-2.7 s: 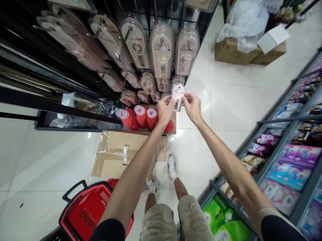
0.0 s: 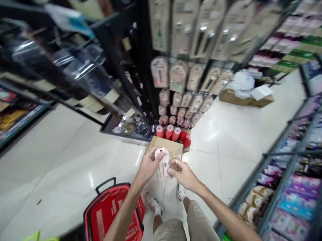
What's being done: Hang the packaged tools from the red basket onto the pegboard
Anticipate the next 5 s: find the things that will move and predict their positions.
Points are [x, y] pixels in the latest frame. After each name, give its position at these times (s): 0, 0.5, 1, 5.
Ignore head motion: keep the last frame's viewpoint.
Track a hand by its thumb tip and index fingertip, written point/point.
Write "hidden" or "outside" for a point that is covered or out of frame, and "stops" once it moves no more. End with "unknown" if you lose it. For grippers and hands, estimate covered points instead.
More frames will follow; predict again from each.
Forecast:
red shopping basket: [112, 216] [112, 216] [112, 216] outside
packaged nail clipper in pink blister pack: [163, 163] [206, 165] [184, 133] hidden
left hand: [164, 154]/[164, 154] [206, 164]/[203, 161] [181, 131]/[177, 126] unknown
right hand: [168, 170]/[167, 166] [213, 166]/[208, 164] [191, 130]/[189, 130] [117, 213]/[123, 204]

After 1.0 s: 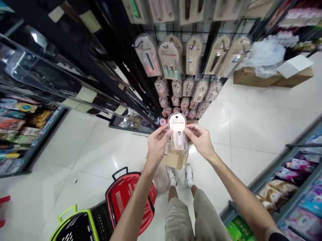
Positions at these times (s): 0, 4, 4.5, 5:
red shopping basket: [128, 203] [119, 225] outside outside
right hand: [186, 129]/[185, 127] [131, 196]/[135, 189] [120, 209]/[126, 203] outside

